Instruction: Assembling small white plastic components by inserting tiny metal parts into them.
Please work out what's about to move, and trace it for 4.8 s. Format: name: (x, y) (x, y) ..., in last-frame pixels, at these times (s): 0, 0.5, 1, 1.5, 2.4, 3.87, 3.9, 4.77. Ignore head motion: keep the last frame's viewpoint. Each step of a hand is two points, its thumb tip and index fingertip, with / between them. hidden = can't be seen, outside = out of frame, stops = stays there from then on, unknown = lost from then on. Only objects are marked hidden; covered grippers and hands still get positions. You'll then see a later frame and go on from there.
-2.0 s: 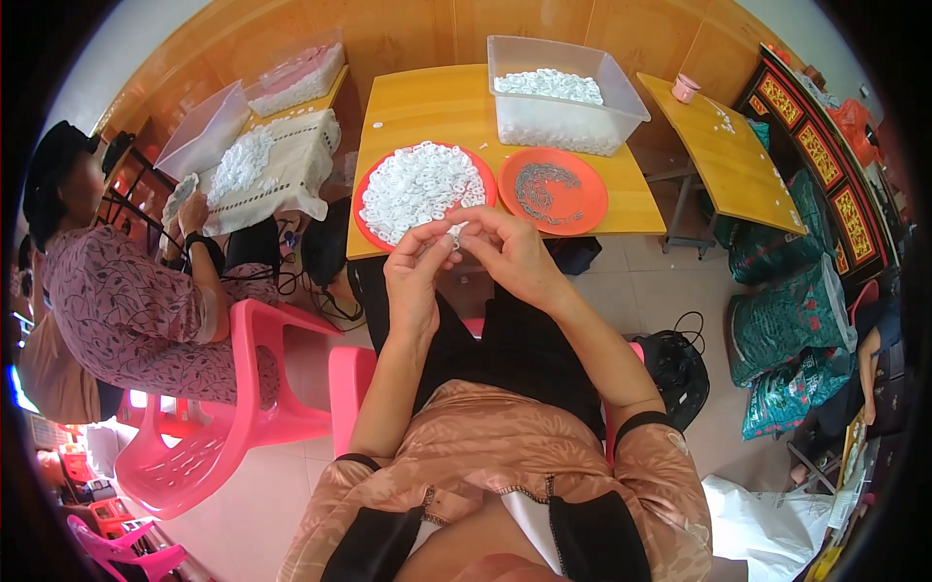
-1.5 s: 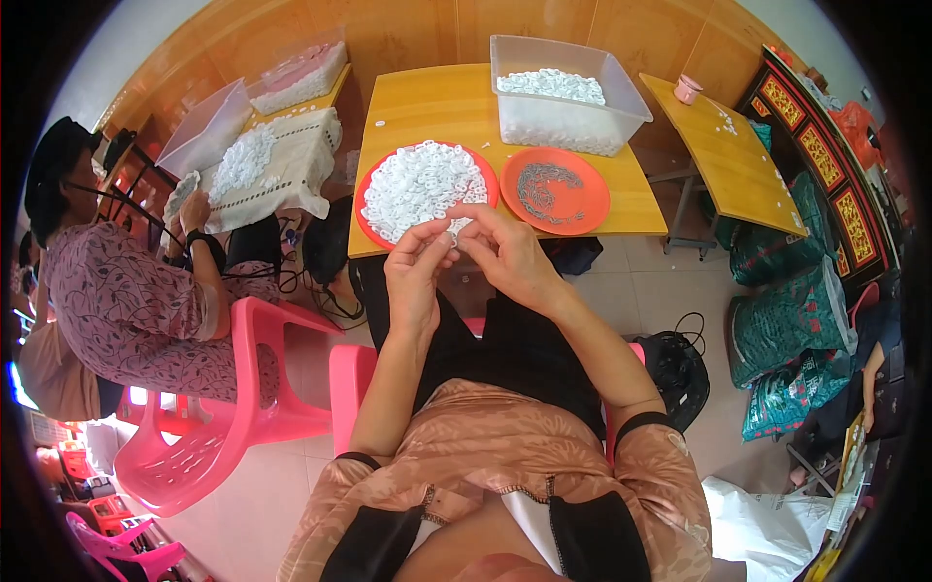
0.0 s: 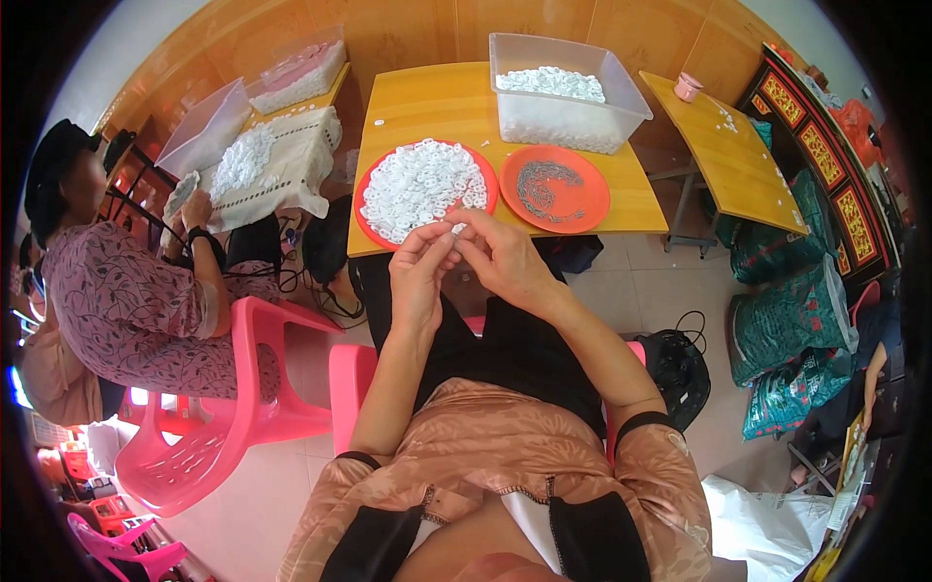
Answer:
right hand: (468, 242)/(462, 225) (470, 246)/(457, 218) (468, 242)/(469, 232) (474, 247)/(480, 250) (478, 231)/(482, 228) stops

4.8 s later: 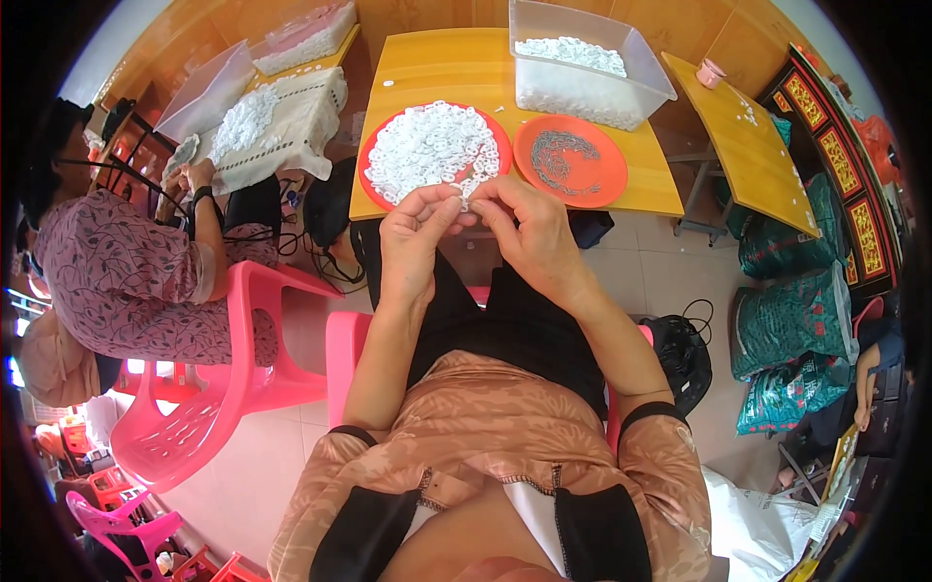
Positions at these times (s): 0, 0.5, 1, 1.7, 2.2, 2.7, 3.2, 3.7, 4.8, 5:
small white plastic component with metal insert: (465, 204) (463, 200) (461, 198) (456, 193) stops
left hand: (457, 200)/(460, 192) (456, 196)/(458, 188) (455, 195)/(457, 188) (449, 187)/(454, 182) (447, 182)/(449, 177) stops

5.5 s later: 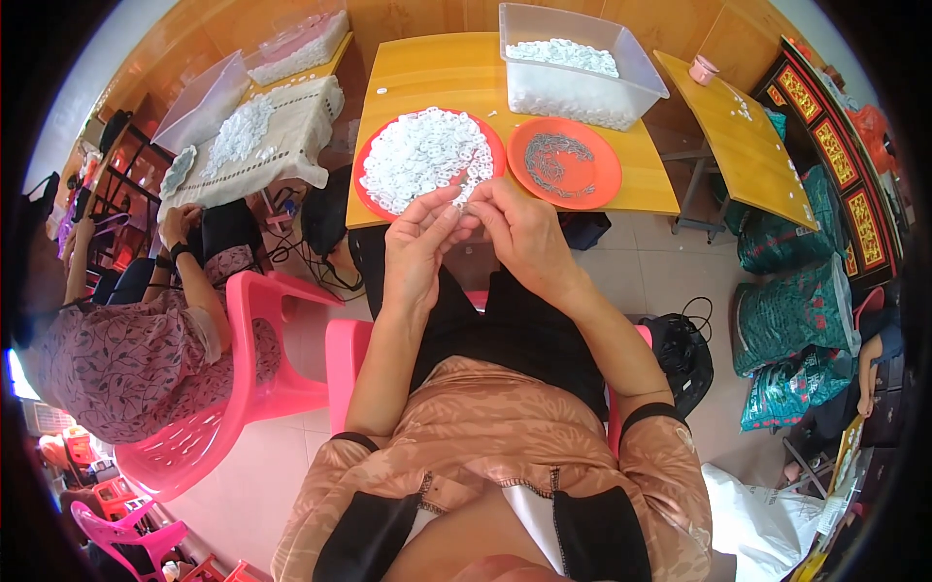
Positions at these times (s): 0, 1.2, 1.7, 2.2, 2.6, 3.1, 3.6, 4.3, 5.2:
small white plastic component with metal insert: (465, 208) (469, 223) (471, 226) (475, 234) stops
left hand: (455, 207)/(460, 190) (462, 221)/(462, 212) (463, 222)/(463, 214) (467, 230)/(465, 221) (470, 232)/(469, 224) (466, 231)/(467, 218) (464, 229)/(464, 219) (467, 228)/(471, 219) (468, 229)/(472, 221)
right hand: (482, 206)/(489, 205) (494, 221)/(494, 221) (494, 226)/(496, 224) (493, 234)/(498, 236) (491, 236)/(494, 240) (494, 232)/(493, 228) (495, 234)/(496, 230) stops

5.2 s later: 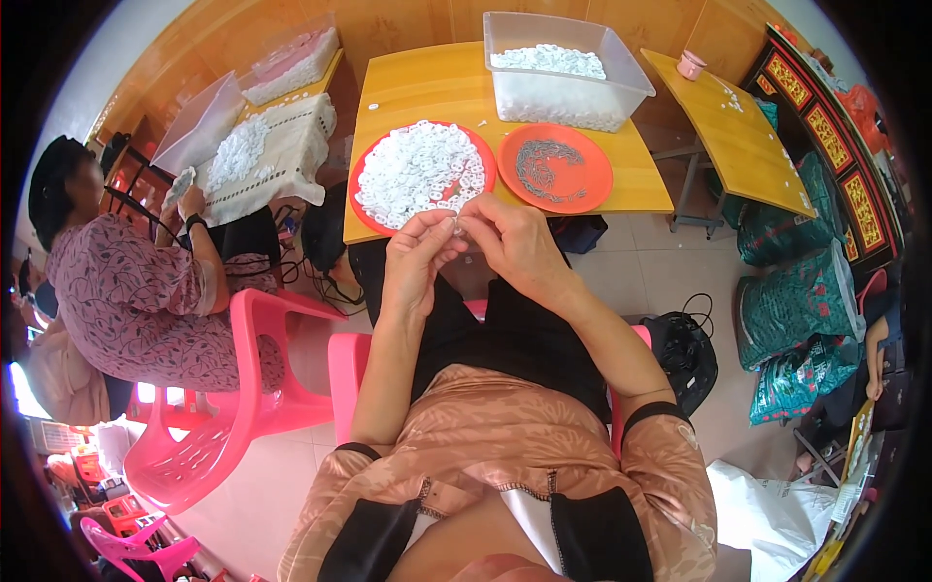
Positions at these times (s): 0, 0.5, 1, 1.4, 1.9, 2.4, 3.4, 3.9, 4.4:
small white plastic component with metal insert: (457, 226) (457, 224) (455, 223) (456, 222) (455, 221) (458, 221) (459, 318) (469, 328) (467, 323)
left hand: (450, 221)/(454, 215) (449, 221)/(454, 211) (449, 222)/(453, 212) (450, 222)/(455, 213) (450, 222)/(456, 212) (455, 221)/(457, 210) (461, 318)/(461, 310) (470, 329)/(467, 320) (466, 324)/(464, 310)

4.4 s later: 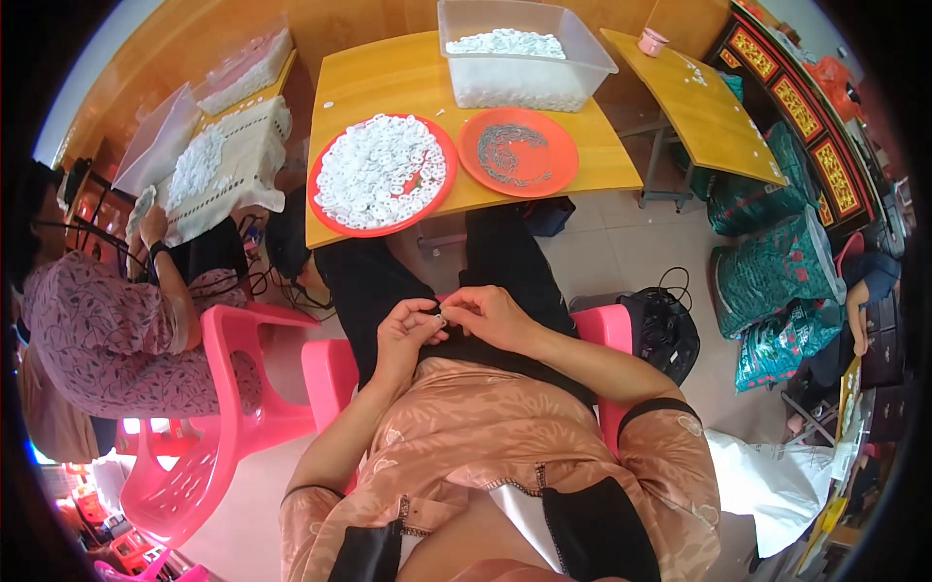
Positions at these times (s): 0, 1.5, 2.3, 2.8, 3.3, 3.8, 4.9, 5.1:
small white plastic component with metal insert: (440, 320) (443, 319) (454, 309) (445, 308) (402, 247) (402, 224) (406, 231) (406, 232)
small white plastic cover piece: hidden hidden hidden hidden (401, 166) (412, 211) stops
left hand: (439, 320)/(435, 306) (444, 318)/(443, 310) (452, 310)/(451, 302) (446, 308)/(446, 300) (401, 252)/(399, 237) (393, 230)/(392, 206) (412, 234)/(396, 213) (412, 236)/(396, 214)
right hand: (454, 314)/(455, 312) (422, 136)/(421, 132) (430, 143)/(429, 142) (427, 144)/(428, 143) (411, 162)/(395, 152) (431, 213)/(413, 195) stops

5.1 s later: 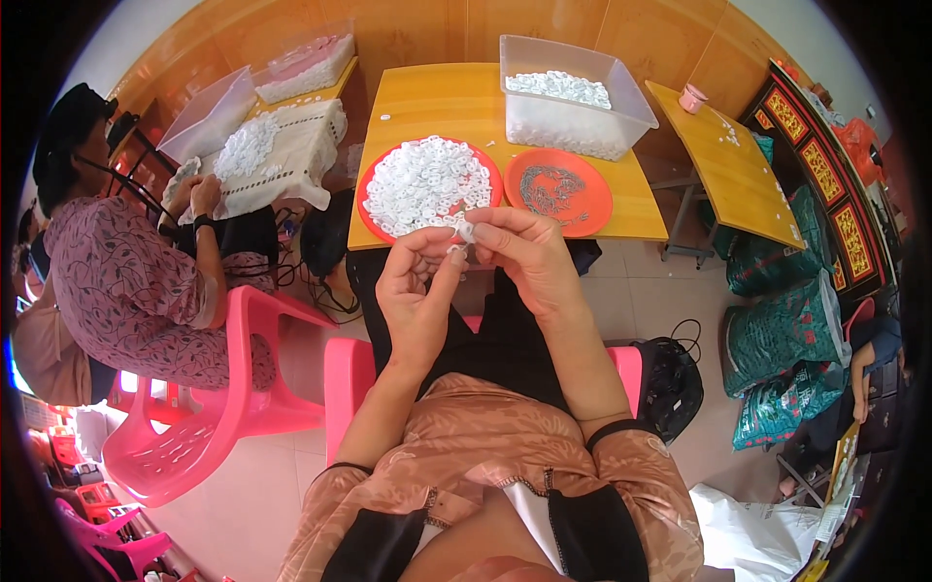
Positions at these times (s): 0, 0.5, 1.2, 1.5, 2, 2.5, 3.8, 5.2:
small white plastic component with metal insert: (457, 250) (453, 250) (452, 241) (441, 237) (450, 244) (448, 252) (428, 237) (440, 229)
small white plastic cover piece: (463, 228) (460, 232) (457, 233) (442, 228) (450, 237) (446, 247) (431, 234) (440, 226)
left hand: (462, 254)/(450, 232) (456, 253)/(446, 232) (458, 253)/(445, 232) (445, 245)/(430, 227) (458, 252)/(463, 223) (461, 262)/(461, 233) (427, 241)/(445, 221) (436, 234)/(449, 213)
right hand: (485, 231)/(473, 217) (480, 236)/(470, 219) (478, 238)/(469, 220) (464, 241)/(454, 224) (471, 242)/(484, 230) (469, 247)/(498, 248) (463, 234)/(466, 242) (455, 236)/(450, 254)

